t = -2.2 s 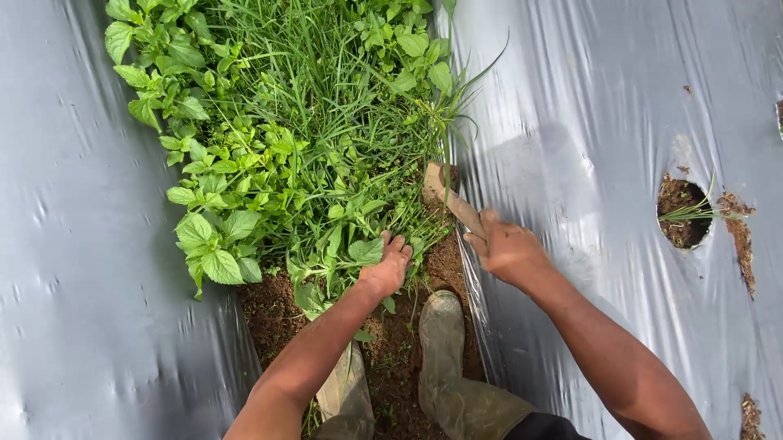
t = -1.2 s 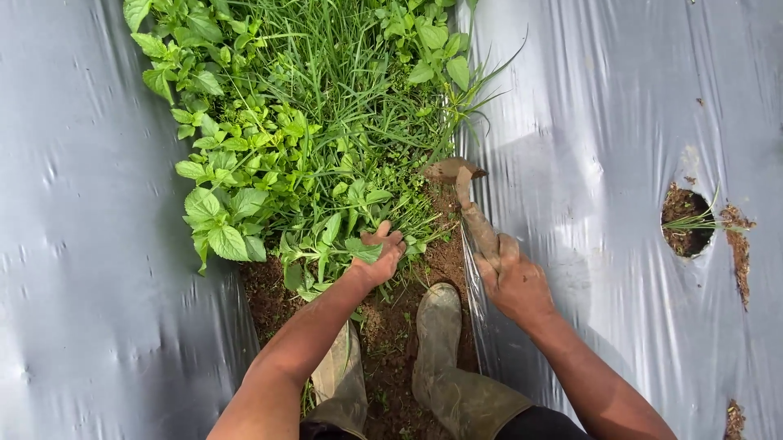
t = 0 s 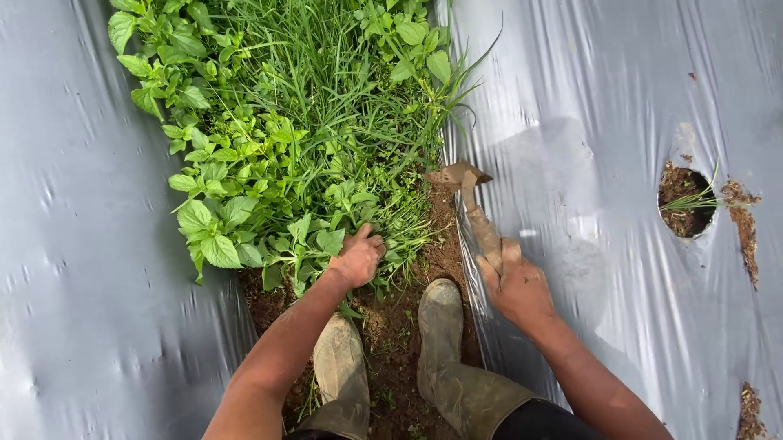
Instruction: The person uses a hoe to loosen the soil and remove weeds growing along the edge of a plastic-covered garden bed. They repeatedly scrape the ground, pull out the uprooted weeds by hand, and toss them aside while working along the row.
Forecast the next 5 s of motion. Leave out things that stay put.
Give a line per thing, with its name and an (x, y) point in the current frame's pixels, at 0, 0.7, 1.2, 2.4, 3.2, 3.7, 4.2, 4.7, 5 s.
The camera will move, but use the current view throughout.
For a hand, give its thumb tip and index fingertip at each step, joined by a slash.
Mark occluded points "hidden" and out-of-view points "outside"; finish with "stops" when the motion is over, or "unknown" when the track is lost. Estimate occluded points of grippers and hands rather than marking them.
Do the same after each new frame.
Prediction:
short hand hoe with wooden handle: (471, 205) (503, 191) (475, 178) (459, 181) (454, 178) (460, 158) (461, 201) (469, 180) (461, 198)
clump of uprooted weeds: (338, 240) (329, 228) (369, 217) (358, 213) stops
left hand: (360, 237)/(361, 236) (362, 256)/(353, 254) (412, 226)/(418, 196) (413, 228)/(408, 225) (412, 232)/(411, 228) (415, 237)/(412, 228) (414, 244)/(412, 231) (408, 237)/(407, 235) (407, 235)/(408, 233)
right hand: (484, 266)/(503, 252) (500, 250)/(523, 239) (480, 231)/(497, 220) (469, 221)/(487, 205) (472, 222)/(486, 209) (472, 220)/(488, 204) (476, 238)/(490, 224) (480, 245)/(494, 235) (478, 243)/(494, 232)

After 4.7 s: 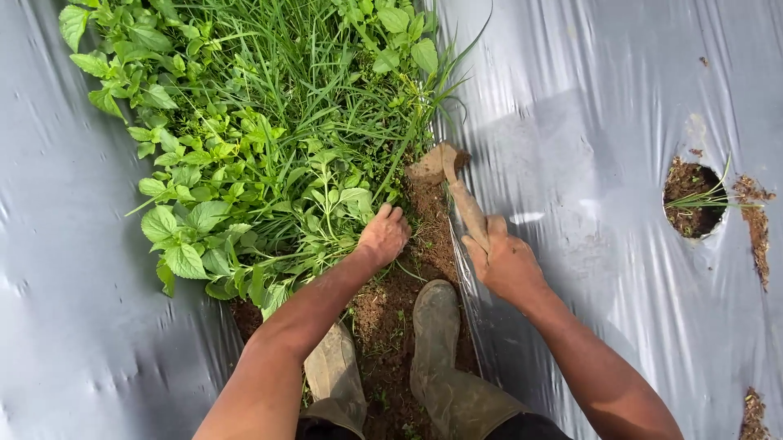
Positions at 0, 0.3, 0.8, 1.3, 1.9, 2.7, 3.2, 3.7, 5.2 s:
short hand hoe with wooden handle: (455, 186) (447, 204) (466, 194) (466, 173) (447, 191) (458, 196) (453, 218) (448, 232) (466, 115)
clump of uprooted weeds: (343, 220) (342, 223) (337, 218) (333, 217) (333, 219) (326, 226) (316, 231) (302, 236) (330, 221)
left hand: (394, 242)/(394, 239) (394, 240)/(395, 238) (388, 239)/(394, 236) (380, 232)/(391, 226) (382, 245)/(390, 240) (374, 257)/(378, 253) (358, 264)/(364, 262) (342, 272)/(350, 264) (404, 154)/(393, 161)
right hand: (466, 255)/(482, 244) (465, 253)/(482, 240) (467, 257)/(487, 242) (460, 231)/(478, 225) (456, 243)/(471, 237) (466, 261)/(485, 248) (462, 270)/(474, 264) (460, 278)/(474, 275) (451, 182)/(477, 175)

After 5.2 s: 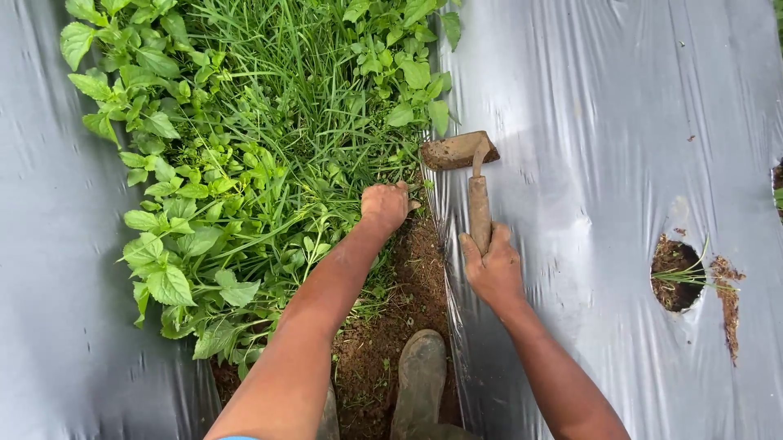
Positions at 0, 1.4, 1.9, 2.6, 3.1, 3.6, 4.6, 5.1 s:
short hand hoe with wooden handle: (476, 175) (438, 192) (490, 177) (502, 187) (502, 189) (512, 189) (459, 177) (441, 201)
left hand: (406, 198)/(393, 203) (366, 251)/(368, 240) (419, 205)/(419, 195) (420, 229)/(414, 210) (413, 227)/(416, 228) (421, 202)/(421, 200) (399, 225)/(394, 232) (402, 231)/(393, 239)
right hand: (457, 238)/(482, 233) (443, 239)/(464, 232) (474, 233)/(486, 243) (479, 244)/(487, 258) (481, 245)/(486, 258) (489, 246)/(492, 259) (447, 237)/(464, 238) (449, 247)/(465, 236)

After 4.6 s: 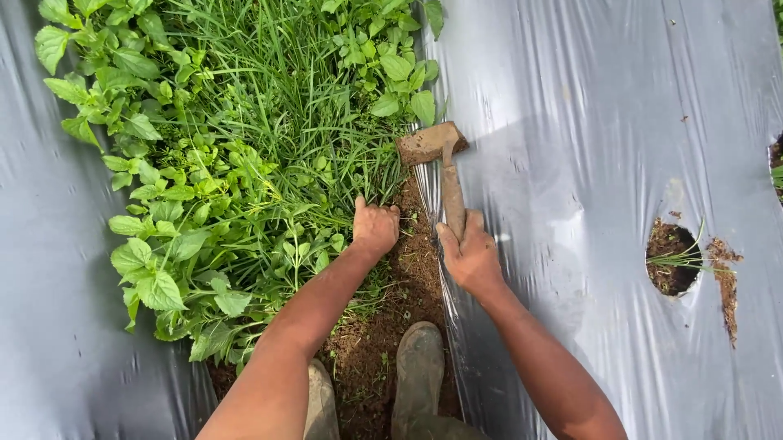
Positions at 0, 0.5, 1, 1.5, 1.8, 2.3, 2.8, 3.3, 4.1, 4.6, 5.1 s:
short hand hoe with wooden handle: (448, 169) (431, 194) (459, 162) (427, 208) (432, 194) (430, 222) (437, 230) (438, 259) (400, 281) (354, 313) (405, 336)
clump of uprooted weeds: (318, 259) (318, 259) (318, 259) (318, 259) (318, 259) (323, 267) (322, 280) (308, 267) (275, 288) (299, 252) (288, 244)
left hand: (391, 220)/(386, 227) (394, 226)/(385, 234) (391, 235)/(385, 243) (392, 241)/(386, 247) (390, 248)/(389, 248) (376, 286)/(374, 282) (361, 336)/(372, 299) (341, 298)/(359, 279) (297, 309)/(340, 284) (338, 270)/(335, 273) (301, 275)/(313, 254)
right hand: (437, 230)/(456, 230) (441, 240)/(457, 228) (457, 242)/(473, 228) (442, 252)/(460, 232) (443, 253)/(464, 233) (453, 271)/(467, 263) (452, 291)/(471, 275) (449, 320)/(464, 300) (392, 340)/(416, 320) (362, 364)/(372, 347) (379, 387)/(400, 369)

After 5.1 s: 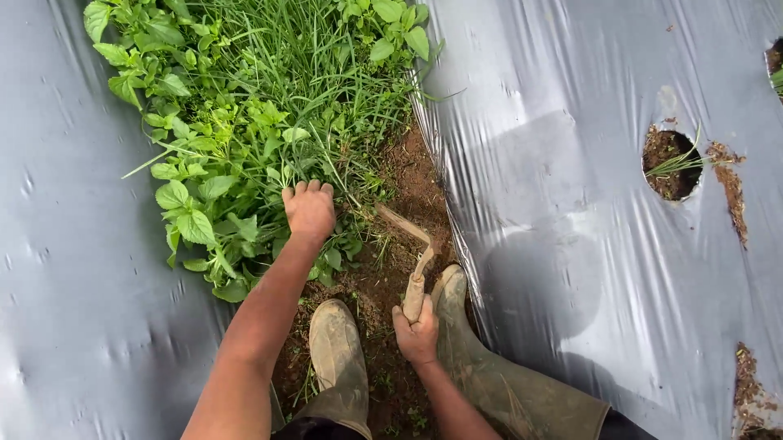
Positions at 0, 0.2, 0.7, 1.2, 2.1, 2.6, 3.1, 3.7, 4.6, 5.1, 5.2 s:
short hand hoe with wooden handle: (418, 266) (444, 271) (440, 269) (424, 266) (416, 260) (410, 279) (414, 258) (417, 289) (414, 271) (390, 280) (408, 284)
clump of uprooted weeds: (306, 183) (317, 180) (329, 194) (328, 189) (317, 188) (327, 192) (319, 197) (314, 198) (306, 199) (303, 208) (300, 205)
left hand: (320, 215)/(329, 197) (339, 229)/(350, 177) (358, 232)/(376, 229) (354, 227)/(365, 227) (339, 227)/(359, 223) (350, 239)/(392, 230) (337, 239)/(348, 244) (329, 239)/(355, 235) (320, 246)/(339, 245) (311, 250)/(338, 247) (312, 247)/(328, 248)
right hand: (397, 311)/(416, 298) (407, 301)/(433, 295) (399, 277)/(405, 284) (385, 267)/(389, 277) (379, 262)/(384, 272) (374, 286)/(379, 298) (379, 264)/(380, 275) (382, 299)/(386, 308) (381, 295)/(386, 302) (360, 304)/(368, 315) (372, 303)/(379, 315)

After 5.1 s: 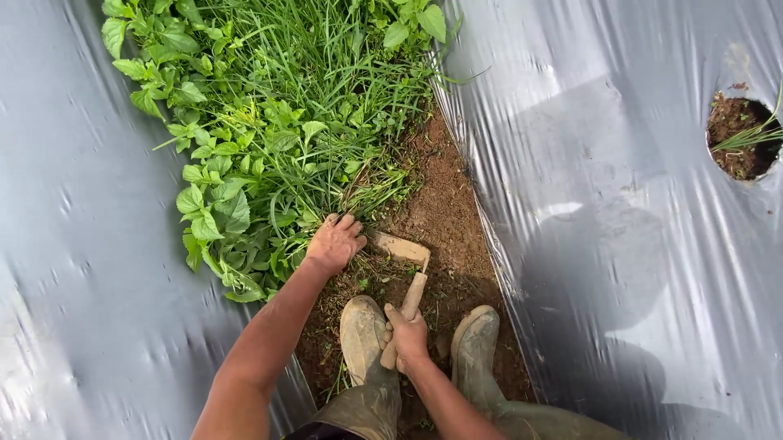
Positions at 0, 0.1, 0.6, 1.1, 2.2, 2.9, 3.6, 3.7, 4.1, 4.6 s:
short hand hoe with wooden handle: (417, 276) (436, 281) (421, 262) (445, 264) (391, 284) (444, 215) (437, 203) (442, 204) (445, 231) (444, 247)
clump of uprooted weeds: (325, 205) (323, 202) (318, 200) (316, 203) (315, 197) (336, 176) (346, 177) (346, 174) (341, 183) (329, 188)
left hand: (335, 248)/(362, 243) (336, 246)/(352, 245) (331, 242)/(348, 242) (329, 243)/(345, 241) (332, 240)/(343, 236) (356, 213)/(395, 196) (373, 207)/(379, 211) (371, 208)/(377, 213) (366, 214)/(372, 215) (353, 223)/(354, 228)
right hand: (387, 302)/(396, 312) (399, 300)/(406, 313) (389, 286)/(397, 293) (400, 283)/(405, 285) (379, 324)/(388, 320) (406, 213)/(409, 226) (393, 204)/(403, 216) (400, 220)/(408, 227) (411, 238)/(413, 246) (411, 259)/(413, 268)

